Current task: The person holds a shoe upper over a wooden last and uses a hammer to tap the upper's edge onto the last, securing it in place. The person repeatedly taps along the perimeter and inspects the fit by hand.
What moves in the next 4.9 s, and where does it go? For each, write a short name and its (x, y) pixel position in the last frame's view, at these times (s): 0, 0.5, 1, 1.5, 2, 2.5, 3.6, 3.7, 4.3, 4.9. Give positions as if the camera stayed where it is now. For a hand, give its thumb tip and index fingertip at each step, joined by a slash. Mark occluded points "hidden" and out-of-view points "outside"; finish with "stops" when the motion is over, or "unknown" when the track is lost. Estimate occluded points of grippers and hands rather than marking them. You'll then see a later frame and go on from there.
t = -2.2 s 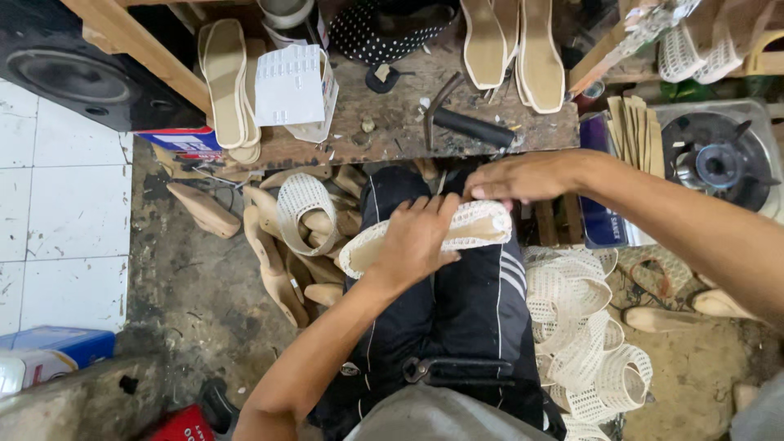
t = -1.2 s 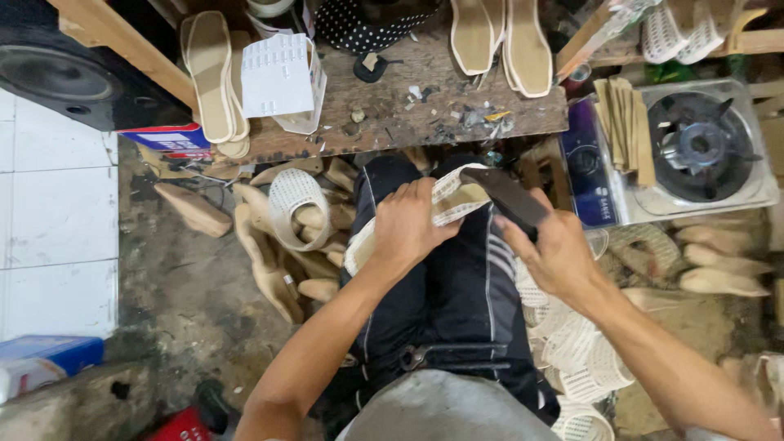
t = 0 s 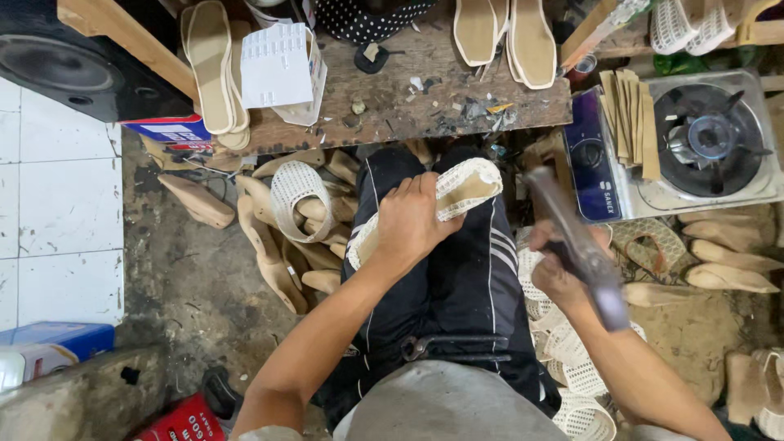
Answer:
white mesh shoe on wooden last: (429, 211) (432, 208) (430, 214) (442, 227) (445, 151) (446, 247) (423, 253) (423, 257) (419, 269) (402, 235)
black-handled hammer: (576, 251) (530, 218) (496, 232) (463, 95) (454, 104) stops
dark metal pincers: (451, 348) (451, 348) (451, 348) (451, 348) (451, 348) (451, 348) (484, 302) (480, 299) (490, 307) (443, 364)
left hand: (457, 216)/(433, 187) (459, 218)/(434, 187) (462, 227)/(436, 189) (456, 200)/(439, 152) (453, 184)/(408, 97) (453, 278)/(427, 177) (404, 187)/(414, 198) (403, 193)/(415, 211) (398, 207)/(419, 237) (326, 158)/(347, 182)
right hand: (531, 243)/(543, 220) (507, 227)/(522, 221) (486, 245)/(502, 232) (466, 113)/(479, 99) (490, 183)/(482, 143) (462, 265)/(478, 240) (473, 310)/(468, 309) (468, 318)/(474, 314) (476, 314)/(475, 320) (440, 360)/(437, 328)

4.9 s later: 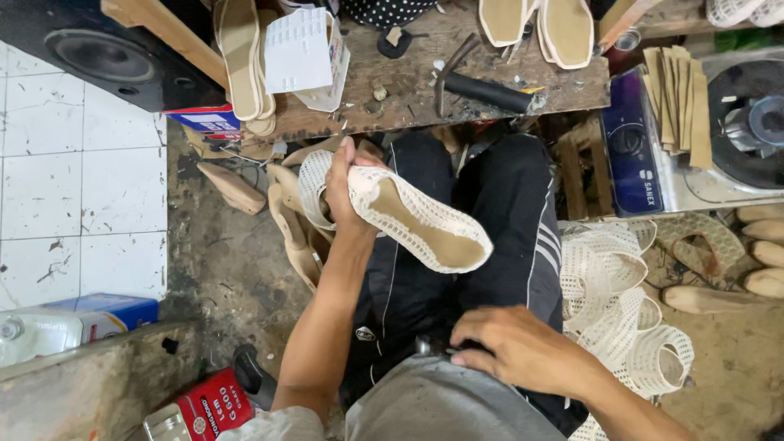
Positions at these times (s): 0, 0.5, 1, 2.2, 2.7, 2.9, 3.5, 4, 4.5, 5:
white mesh shoe on wooden last: (420, 223) (473, 195) (472, 187) stops
left hand: (346, 145)/(366, 168) (411, 166)/(414, 141) (414, 155)/(422, 143) (412, 158)/(419, 146) (407, 162)/(412, 140) (408, 159)/(413, 144) (407, 162)/(415, 144) (428, 195)/(415, 148) (427, 210)/(415, 151) (414, 212)/(414, 154)
right hand: (450, 349)/(450, 318) (460, 225)/(456, 158) (456, 219)/(454, 150) (429, 174)/(432, 151) (426, 171)/(428, 147) (425, 172)/(425, 145) (427, 169)/(426, 147) (428, 175)/(425, 155) stops

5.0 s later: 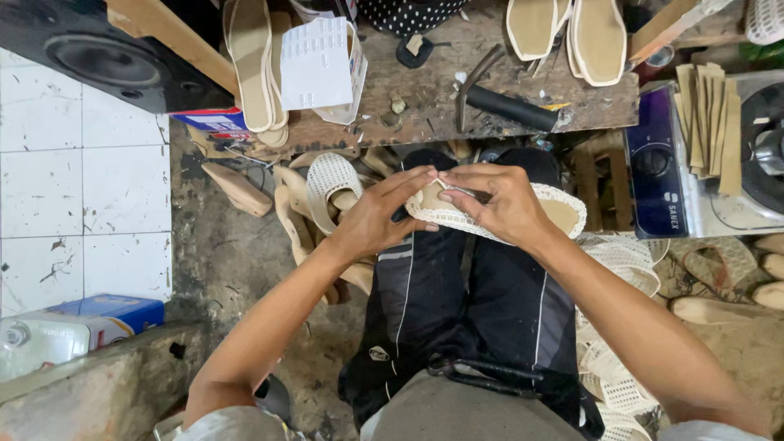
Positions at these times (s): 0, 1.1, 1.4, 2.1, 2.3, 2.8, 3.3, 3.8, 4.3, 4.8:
white mesh shoe on wooden last: (494, 207) (491, 213) (501, 220) (504, 184) (504, 185) (502, 184) (499, 190) (502, 177) (498, 175) (508, 175)
left hand: (432, 231)/(435, 173) (426, 238)/(438, 180) (430, 256)/(429, 186) (449, 240)/(464, 208) (448, 243)/(463, 209) (448, 244)/(459, 209) (439, 241)/(452, 201) (451, 222)/(452, 168) (445, 218)/(452, 168) (451, 215)/(453, 170)
right hand: (447, 196)/(444, 176) (446, 207)/(453, 187) (465, 244)/(452, 185) (474, 242)/(461, 245) (467, 239)/(460, 243) (461, 239)/(455, 245) (485, 234)/(497, 229) (454, 191)/(460, 179) (478, 168)/(476, 147) (452, 165)/(443, 156)

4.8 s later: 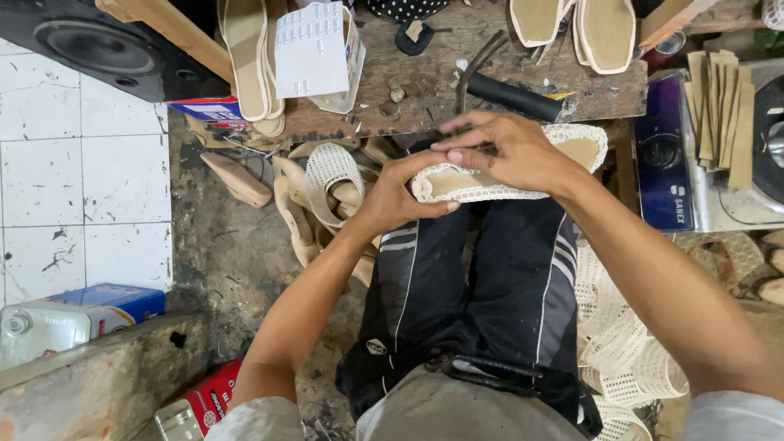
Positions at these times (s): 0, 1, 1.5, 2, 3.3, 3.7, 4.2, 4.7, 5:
white mesh shoe on wooden last: (508, 167) (508, 166) (497, 177) (497, 175) (499, 167) (500, 165) (504, 166) (502, 172) (500, 174)
black-handled hammer: (500, 93) (500, 93) (502, 88) (516, 56) (568, 250) (453, 193) (500, 203) (479, 194) (495, 210)
left hand: (450, 207)/(452, 162) (451, 204)/(451, 162) (440, 211)/(437, 138) (455, 204)/(434, 158) (456, 194)/(433, 150) (457, 196)/(435, 150) (456, 194)/(436, 151) (455, 199)/(434, 156) (452, 202)/(433, 159)
right hand: (451, 156)/(443, 147) (443, 169)/(422, 152) (508, 84)/(512, 53) (509, 94)/(524, 53) (540, 252)/(538, 227) (448, 213)/(468, 195) (473, 205)/(484, 189) (468, 219)/(471, 206) (484, 230)/(495, 226)

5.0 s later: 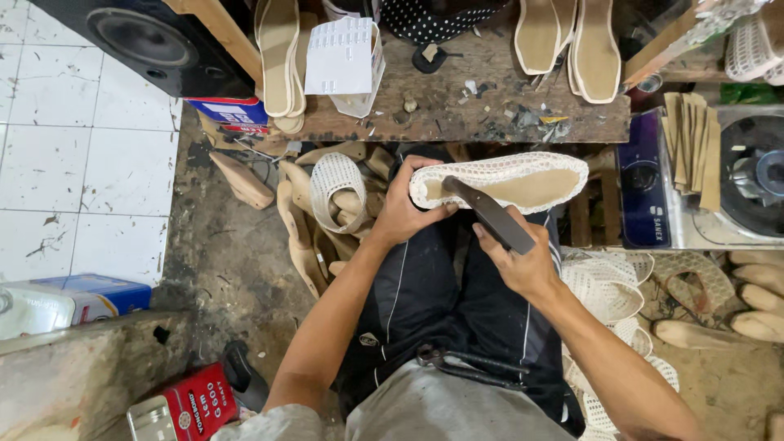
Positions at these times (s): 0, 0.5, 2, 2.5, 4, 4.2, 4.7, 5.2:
white mesh shoe on wooden last: (499, 184) (499, 182) (490, 235) (454, 226) (441, 155) (446, 158) (501, 248) (481, 233)
black-handled hammer: (492, 218) (517, 236) (547, 368) stops
left hand: (453, 207)/(438, 166) (454, 208)/(440, 165) (476, 273)/(471, 197) (424, 203)/(464, 192) (446, 147)/(425, 113) (450, 152)/(433, 118) (457, 158)/(492, 132) (428, 158)/(488, 152)
right hand: (481, 236)/(492, 234) (503, 245)/(516, 237) (469, 286)/(555, 188) (463, 339)/(549, 227) (443, 351)/(449, 344) (471, 305)/(469, 294) (515, 308)/(474, 270) (481, 303)/(512, 254)

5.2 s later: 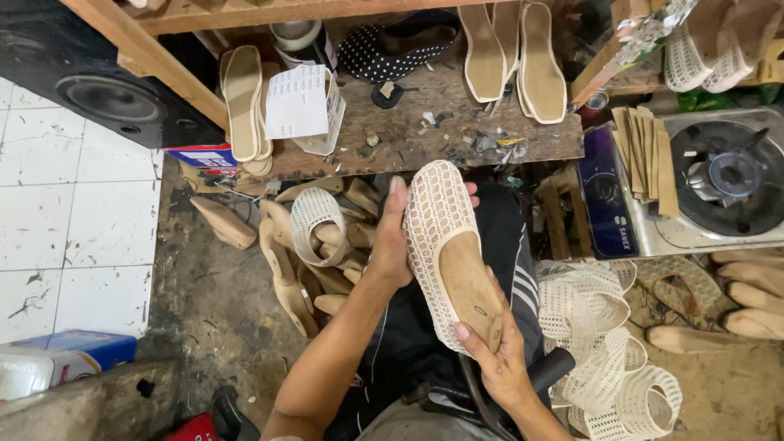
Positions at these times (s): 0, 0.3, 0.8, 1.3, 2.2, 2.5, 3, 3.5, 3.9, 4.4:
white mesh shoe on wooden last: (451, 257) (446, 225) (456, 245) (436, 229) (452, 213) (459, 211) (454, 208) (464, 201) stops
black-handled hammer: (527, 386) (527, 386) (527, 386) (527, 386) (527, 386) (527, 386) (527, 386) (506, 296) (486, 225) (548, 269)
flat tan strip: hidden hidden hidden (770, 154) (627, 153) (442, 208) (446, 207) (466, 200) (456, 198) (466, 201)
left hand: (389, 190)/(448, 178) (432, 209)/(441, 168) (417, 260)/(412, 216) (388, 213)/(383, 202) (386, 198)/(387, 179) (385, 194)/(396, 184) (404, 195)/(397, 180) (415, 189)/(404, 173) stops
right hand: (459, 328)/(486, 275) (497, 293)/(486, 268) (651, 178)/(656, 174) (761, 175)/(781, 169) (640, 185)/(647, 163) (461, 230)/(454, 201) (482, 247)/(480, 215) (525, 338)/(531, 314) (477, 259)/(489, 253) (524, 267)/(520, 264)

